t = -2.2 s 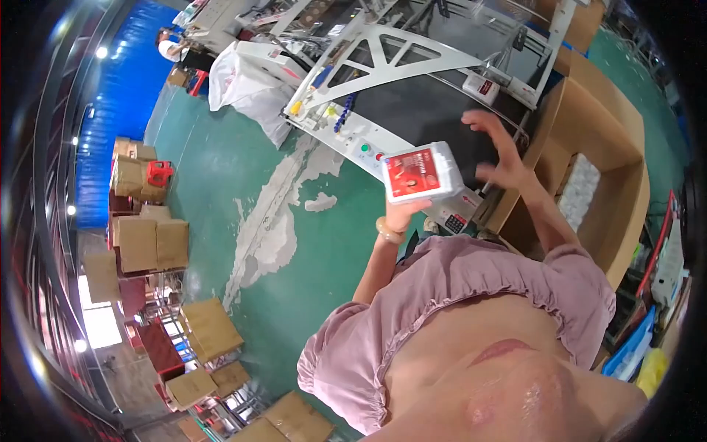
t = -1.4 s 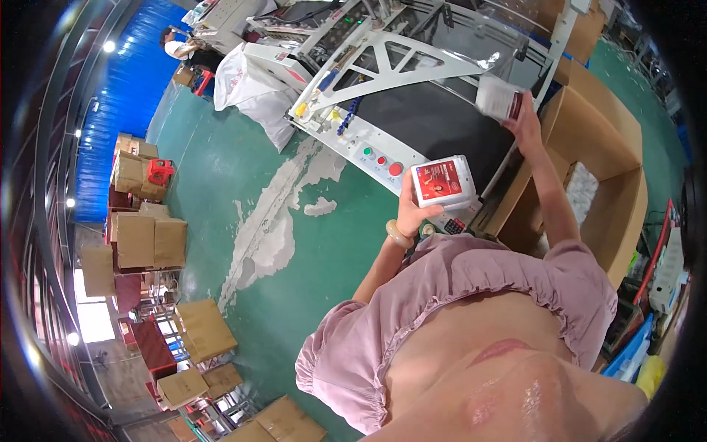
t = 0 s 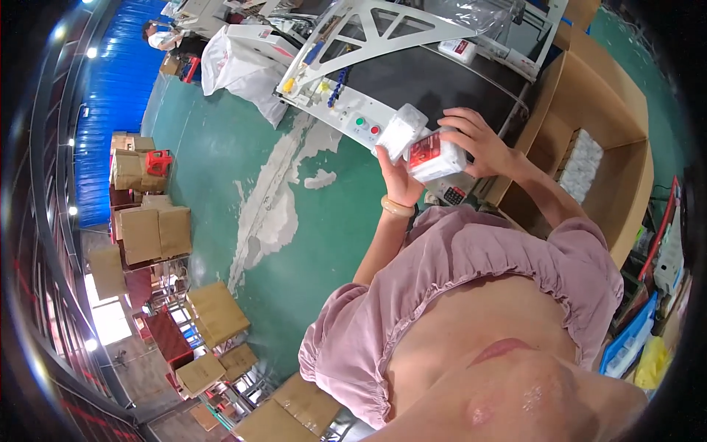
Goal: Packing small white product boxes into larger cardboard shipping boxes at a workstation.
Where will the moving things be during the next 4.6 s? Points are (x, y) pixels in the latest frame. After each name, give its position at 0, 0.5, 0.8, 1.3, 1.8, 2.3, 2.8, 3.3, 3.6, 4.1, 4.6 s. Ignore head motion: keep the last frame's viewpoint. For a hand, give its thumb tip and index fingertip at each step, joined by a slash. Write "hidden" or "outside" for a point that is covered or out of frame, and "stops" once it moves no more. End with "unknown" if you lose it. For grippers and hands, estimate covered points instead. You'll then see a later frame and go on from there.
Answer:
white box with red label: (434, 156) (503, 76) (515, 79) (488, 65) (488, 65) hidden hidden hidden hidden hidden hidden
white box with red label: (401, 130) (394, 152) (400, 154) (421, 155) (481, 114) (524, 67) (513, 77) (518, 65) (518, 65) (518, 65) hidden
left hand: (373, 147)/(406, 128) (371, 162)/(402, 155) (375, 163)/(404, 155) (398, 159)/(421, 156) (419, 156)/(432, 162) (418, 165)/(426, 167) (464, 185)/(469, 182) (530, 226)/(526, 218) (522, 222)/(517, 216) (539, 205)/(546, 219) (563, 170)/(576, 141)
right hand: (461, 159)/(443, 132) (508, 69)/(516, 75) (525, 75)/(533, 90) (455, 164)/(447, 129) (490, 127)/(498, 101) (527, 60)/(550, 67) (515, 75)/(523, 87) (570, 192)/(581, 195) (553, 174)/(572, 178) (575, 176)/(592, 174) (648, 168)/(673, 140)

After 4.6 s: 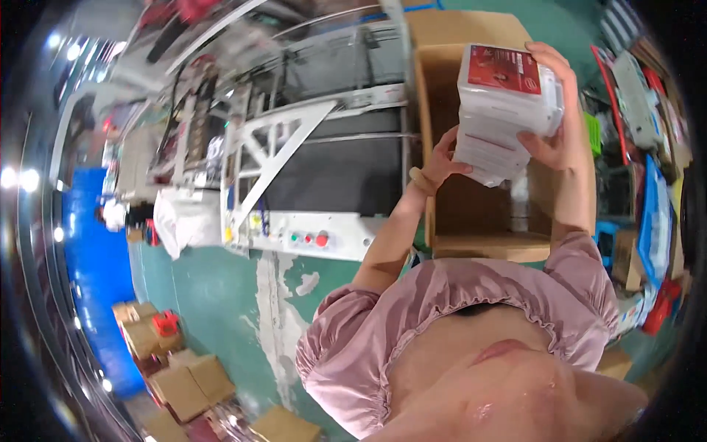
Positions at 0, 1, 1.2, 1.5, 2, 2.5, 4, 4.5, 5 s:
white box with red label: (506, 83) (363, 129) (264, 215) (264, 215) hidden hidden hidden hidden hidden
white box with red label: (499, 124) (312, 266) (319, 245) (317, 238) (314, 89) (400, 106) hidden hidden hidden
white box with red label: hidden hidden hidden (342, 261) (328, 254) (319, 268) (309, 235) (394, 102) (384, 116)
left hand: (470, 170)/(469, 130) (351, 286)/(335, 271) (355, 274)/(335, 258) (361, 259)/(339, 239) (365, 268)/(343, 248) (354, 281)/(333, 261) (363, 273)/(332, 250) (355, 281)/(331, 260) (352, 282)/(330, 263)
right hand: (532, 116)/(538, 57) (385, 100)/(404, 110) (341, 131)/(338, 107) (341, 254)/(286, 232) (342, 75)/(326, 75) (403, 92)/(414, 104) (357, 222)/(327, 185) (395, 90)/(410, 99) (385, 110)/(400, 94)

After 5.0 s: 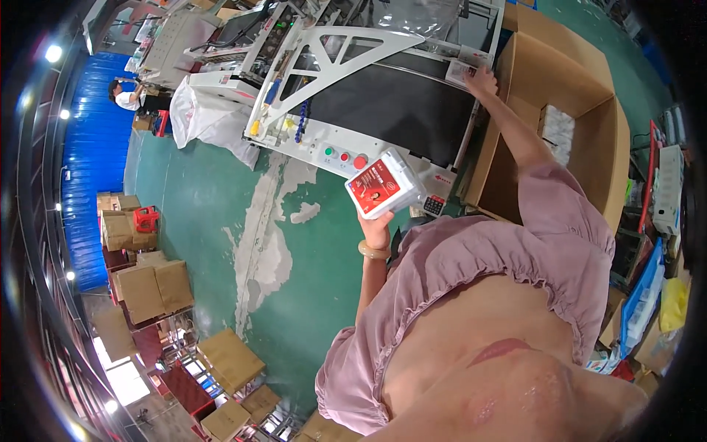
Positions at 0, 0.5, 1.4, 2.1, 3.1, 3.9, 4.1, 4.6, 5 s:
white box with red label: (462, 74) (424, 66) (424, 66) hidden hidden hidden hidden hidden hidden
white box with red label: (379, 186) (395, 175) (470, 74) (440, 76) hidden hidden hidden hidden hidden
white box with red label: hidden hidden (387, 187) (394, 188) (454, 85) (458, 69) (453, 70) (352, 35) (352, 35)
white box with red label: hidden hidden hidden (376, 169) (371, 183) (519, 130) (522, 131) (488, 102) (463, 101)
left hand: (390, 213)/(367, 188) (403, 200)/(377, 170) (389, 207)/(363, 181) (349, 192)/(375, 166) (352, 195)/(372, 180) (457, 72)/(445, 53) (440, 73)/(440, 53) (492, 135)/(472, 80) (468, 127)/(447, 82)
right hand: (462, 70)/(480, 63) (426, 193)/(401, 160) (475, 64)/(498, 77) (430, 192)/(406, 159) (464, 88)/(473, 72) (532, 141)/(539, 132) (532, 144)/(542, 133) (510, 116)/(515, 76) (483, 90)/(475, 59)

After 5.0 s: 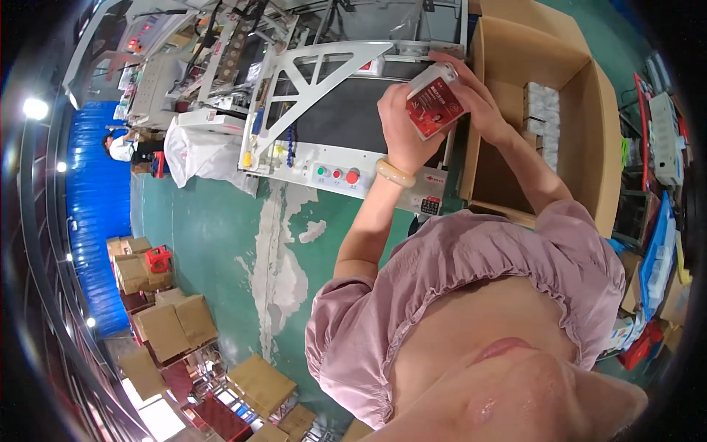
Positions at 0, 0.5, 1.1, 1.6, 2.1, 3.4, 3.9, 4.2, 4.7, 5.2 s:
white box with red label: (434, 102) (402, 113) (442, 73) (406, 60) (406, 60) hidden hidden hidden hidden hidden
white box with red label: hidden hidden hidden hidden hidden (441, 58) (440, 69) (399, 76) (399, 76) hidden
white box with red label: hidden hidden hidden hidden hidden (360, 222) (350, 219) (363, 191) (372, 152) (446, 62)
left hand: (446, 125)/(414, 86) (411, 132)/(380, 99) (384, 175)/(386, 167) (524, 142)/(531, 145) (512, 131)/(522, 136) (383, 236)/(358, 209) (378, 232)/(348, 208) (389, 212)/(354, 185) (394, 204)/(362, 177) (381, 217)/(357, 197)
right hand: (451, 86)/(439, 57) (464, 73)/(430, 58) (443, 66)/(455, 76) (528, 103)/(534, 92) (524, 105)/(534, 94) (445, 42)/(449, 51) (444, 61)/(457, 72) (412, 163)/(384, 121) (404, 155)/(382, 111) (449, 52)/(461, 61)

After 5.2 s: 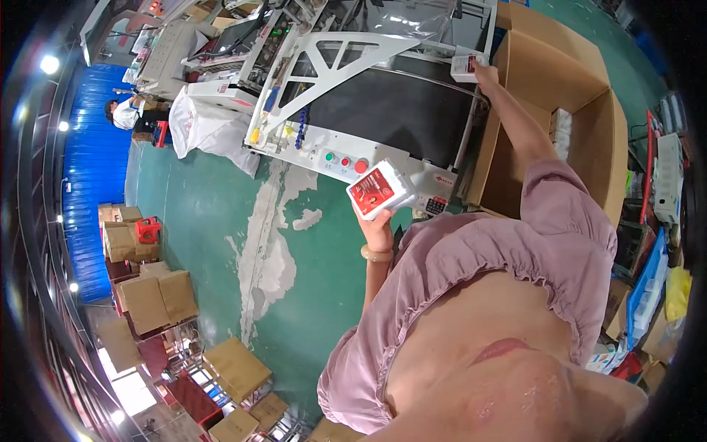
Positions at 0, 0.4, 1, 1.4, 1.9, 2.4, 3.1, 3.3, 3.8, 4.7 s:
white box with red label: (466, 69) (461, 78) (417, 69) (417, 69) (417, 69) hidden hidden hidden hidden hidden
white box with red label: (378, 190) (380, 188) (384, 188) (371, 193) (470, 67) (391, 68) (391, 68) (391, 68) (391, 68) hidden
white box with red label: hidden hidden hidden (414, 193) (402, 193) (395, 191) (436, 148) (458, 100) (460, 69) (408, 71)
left hand: (387, 211)/(363, 189) (387, 209)/(362, 188) (379, 195)/(387, 176) (399, 194)/(388, 175) (394, 202)/(375, 182) (382, 200)/(366, 183) (385, 185)/(394, 180) (385, 188)/(393, 184) (387, 200)/(392, 196) (530, 220)/(527, 215)
right hand: (470, 59)/(480, 70) (470, 71)/(480, 80) (420, 198)/(393, 173) (414, 184)/(395, 153) (470, 63)/(490, 71) (426, 108)/(430, 99) (440, 163)/(436, 133) (456, 103)/(469, 82) (465, 59)/(488, 67) (544, 186)/(561, 179)

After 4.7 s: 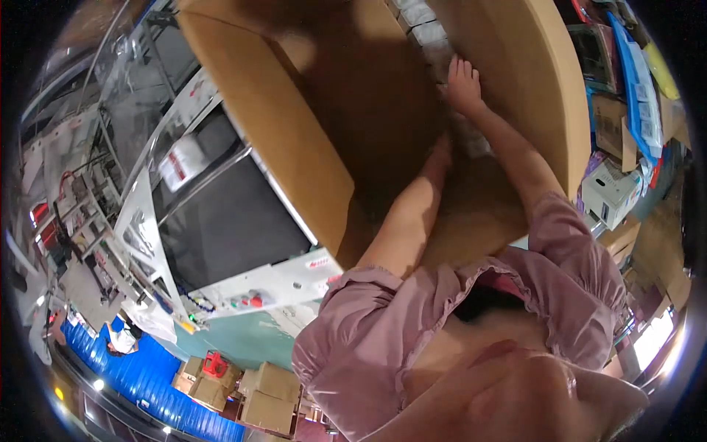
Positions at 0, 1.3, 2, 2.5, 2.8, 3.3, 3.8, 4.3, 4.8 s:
white box with red label: hidden (259, 345) (217, 110) (168, 398) (168, 398) hidden hidden hidden hidden
white box with red label: hidden (330, 406) (270, 363) (259, 376) outside (140, 184) (200, 143) (165, 363) hidden
white box with red label: hidden hidden hidden hidden hidden (275, 334) (278, 339) (271, 357) (176, 252)
left hand: (454, 127)/(447, 119) (364, 247)/(287, 181) (306, 323)/(274, 316) (303, 339)/(267, 328) (305, 344)/(267, 334) (311, 341)/(273, 333) (309, 345)/(275, 337) (307, 345)/(264, 336) (305, 346)/(266, 339)

